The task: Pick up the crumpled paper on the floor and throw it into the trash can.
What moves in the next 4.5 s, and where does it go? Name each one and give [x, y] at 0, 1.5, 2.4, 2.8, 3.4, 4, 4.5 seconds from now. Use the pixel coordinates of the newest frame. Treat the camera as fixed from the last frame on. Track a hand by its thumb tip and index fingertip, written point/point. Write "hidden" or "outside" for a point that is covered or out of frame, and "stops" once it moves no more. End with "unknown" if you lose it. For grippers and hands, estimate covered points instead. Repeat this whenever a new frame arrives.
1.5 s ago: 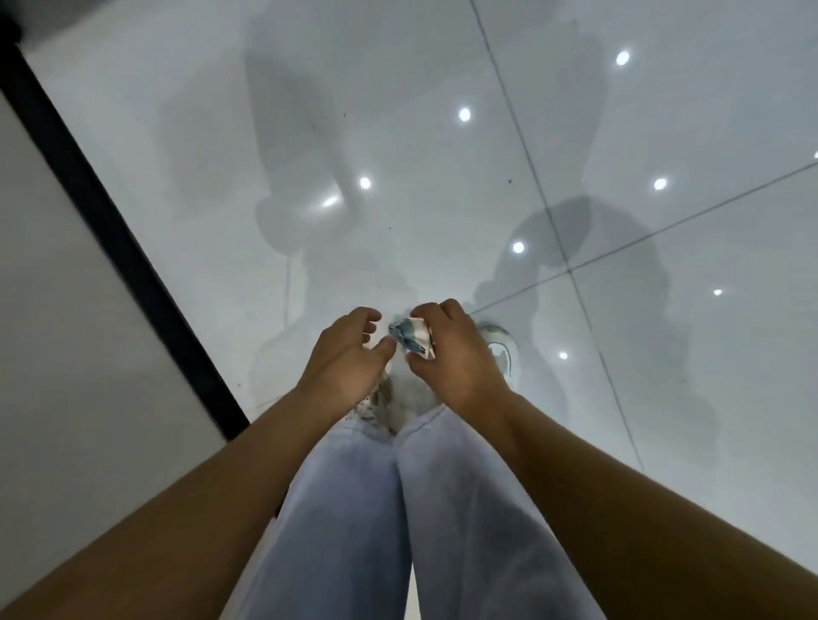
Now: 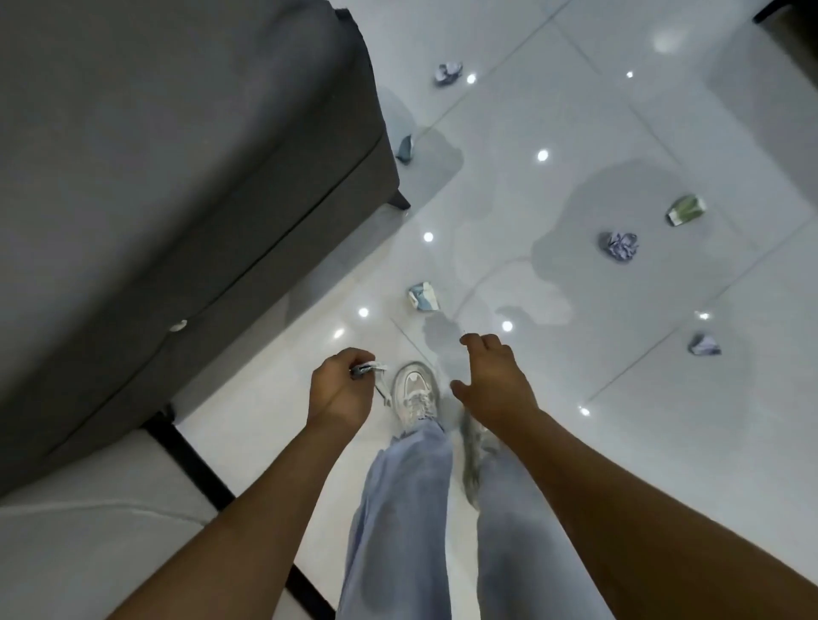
flattened blue-and-white paper cup: [369, 376] [449, 264] hidden hidden hidden hidden hidden
crushed light-blue and white paper cup: [423, 298] [509, 276] hidden hidden hidden hidden hidden
left hand: [365, 370]/[376, 360] [448, 252]/[454, 248] unknown
right hand: [452, 379]/[462, 336] [505, 302]/[508, 264] unknown

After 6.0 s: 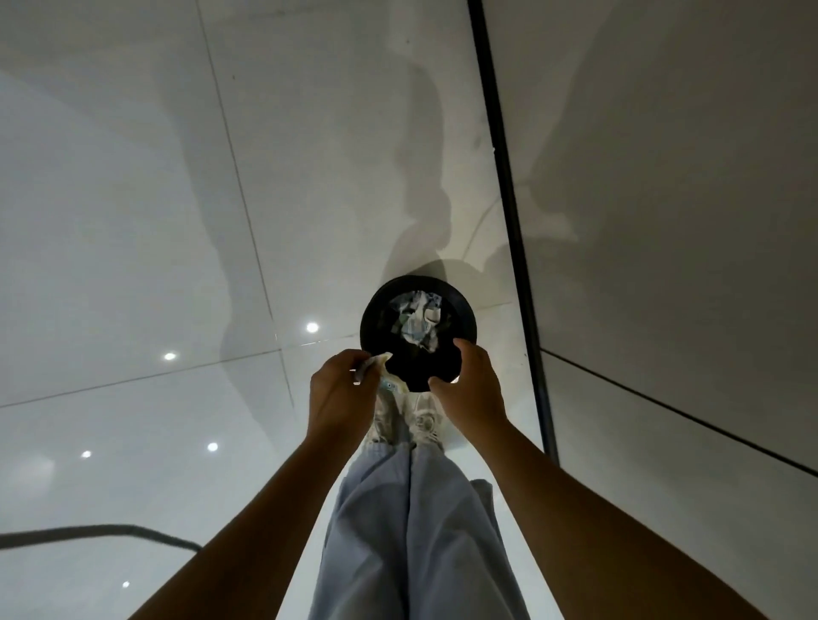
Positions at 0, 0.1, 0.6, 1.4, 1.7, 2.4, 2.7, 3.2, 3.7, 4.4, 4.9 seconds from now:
flattened blue-and-white paper cup: [380, 371] [399, 360] hidden hidden hidden hidden hidden hidden hidden hidden hidden
left hand: [374, 359]/[375, 356] [390, 347]/[391, 344] [390, 382]/[380, 359] unknown
right hand: [433, 375]/[456, 334] [443, 376]/[465, 341] [420, 398]/[437, 348] unknown

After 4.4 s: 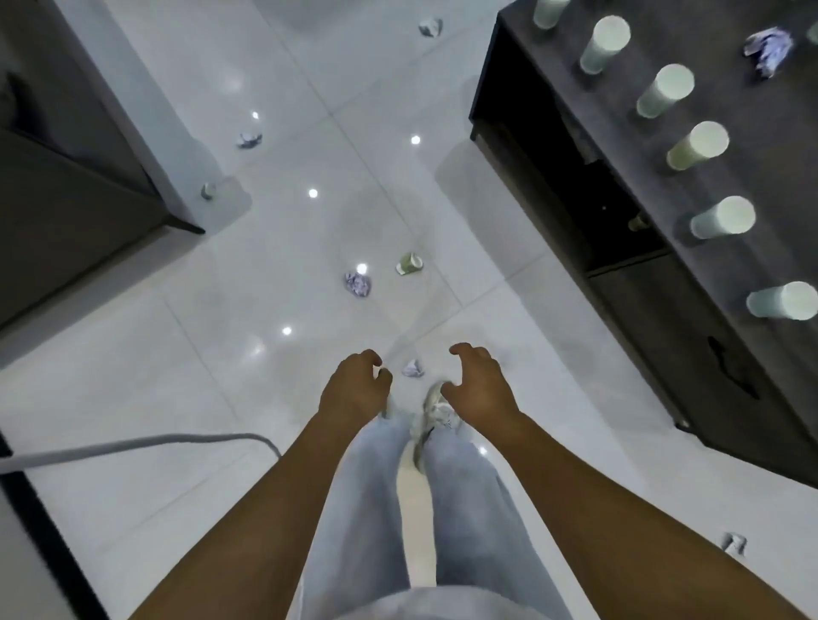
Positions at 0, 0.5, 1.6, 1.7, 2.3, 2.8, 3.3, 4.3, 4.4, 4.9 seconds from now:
small pale crumpled paper: [413, 368] [413, 368] [369, 330] [351, 316] [293, 272] [306, 259] [315, 265] [310, 135] [313, 148] [367, 409]
crumpled lavender printed paper ball: [358, 284] [358, 284] [358, 284] [358, 284] [358, 284] [358, 284] [345, 281] [344, 173] [341, 201] [344, 515]
left hand: [382, 366]/[378, 363] [380, 367]/[380, 362] [369, 322]/[370, 315] [352, 309]/[352, 305] [293, 264]/[293, 263] [305, 250]/[306, 248] [317, 256]/[315, 254] [296, 111]/[297, 117] [293, 124]/[297, 132] [342, 428]/[345, 433]
right hand: [446, 382]/[452, 347] [414, 372]/[422, 352] [363, 336]/[371, 309] [354, 328]/[364, 298] [348, 272]/[359, 250] [350, 274]/[350, 252] [355, 286]/[348, 273] [338, 186]/[360, 154] [337, 215]/[363, 182] [321, 537]/[362, 521]

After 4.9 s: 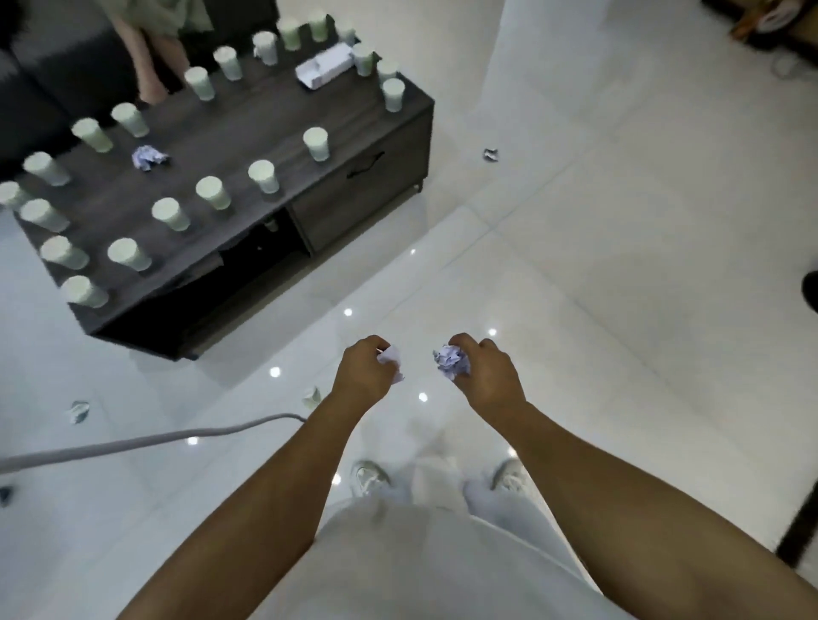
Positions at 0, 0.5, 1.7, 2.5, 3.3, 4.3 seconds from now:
small pale crumpled paper: [390, 360] [716, 337] outside outside outside hidden
crumpled lavender printed paper ball: [450, 360] [754, 371] outside outside outside hidden
left hand: [391, 363]/[393, 360] [716, 342]/[718, 341] outside outside outside outside
right hand: [462, 370]/[451, 348] [769, 382]/[761, 360] outside outside outside outside

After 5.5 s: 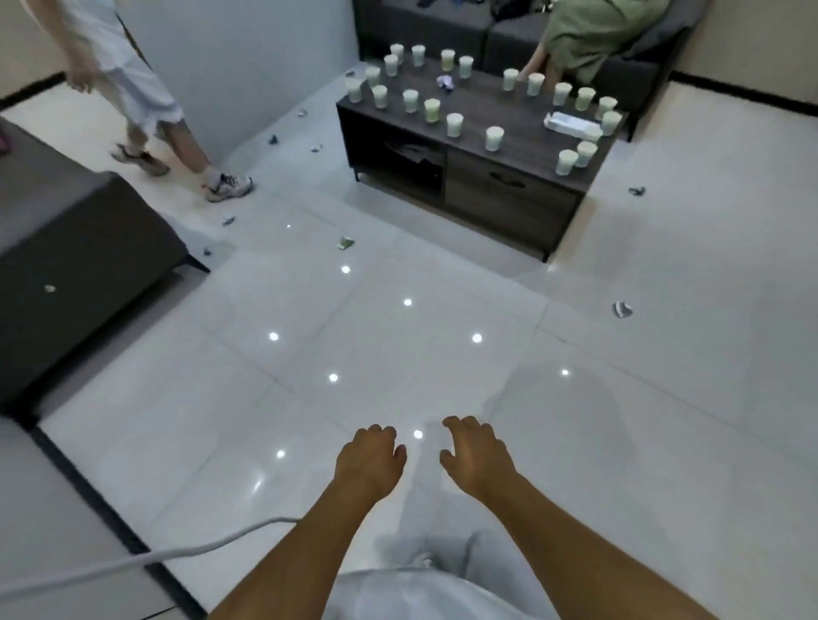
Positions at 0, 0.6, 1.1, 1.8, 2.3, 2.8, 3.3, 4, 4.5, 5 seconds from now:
green paper cup: [346, 243] [346, 243] [346, 243] [346, 243] [346, 243] [342, 245] [307, 225] [243, 181] [191, 196] [192, 212]
left hand: [403, 440]/[392, 433] [335, 259]/[328, 268] [277, 195]/[274, 205] [254, 132]/[253, 141] [282, 162]/[284, 168] [303, 232]/[303, 235] [295, 222]/[296, 217] [234, 177]/[235, 170] [186, 185]/[181, 190] [188, 203]/[183, 207]
right hand: [444, 446]/[447, 419] [372, 252]/[370, 240] [314, 185]/[315, 179] [294, 131]/[302, 129] [316, 166]/[323, 163] [338, 240]/[342, 234] [298, 220]/[304, 217] [228, 173]/[237, 174] [193, 170]/[199, 171] [185, 192]/[186, 193]

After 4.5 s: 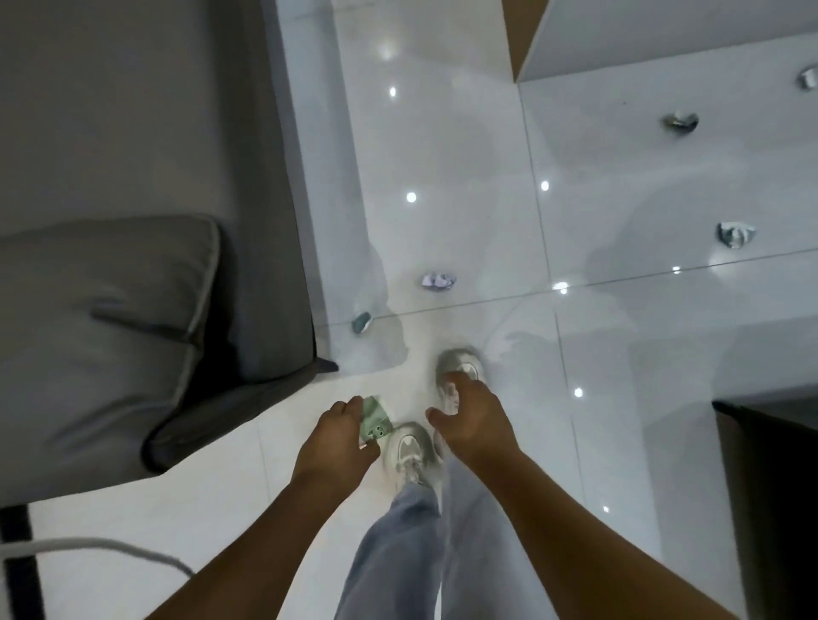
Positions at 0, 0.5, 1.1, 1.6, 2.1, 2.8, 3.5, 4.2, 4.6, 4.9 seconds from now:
green paper cup: [374, 421] [367, 361] [359, 367] [370, 342] [474, 272] outside outside outside outside outside
small crushed gray-blue paper cup: [362, 323] [362, 323] [381, 319] [402, 315] [530, 304] outside outside outside outside outside
left hand: [375, 436]/[362, 398] [369, 366]/[355, 348] [364, 368]/[350, 354] [375, 349]/[361, 331] [471, 290]/[467, 247] outside outside outside outside outside
right hand: [426, 403]/[444, 370] [387, 319]/[390, 295] [362, 332]/[352, 312] [406, 317]/[401, 303] [534, 307]/[533, 282] outside outside outside outside outside

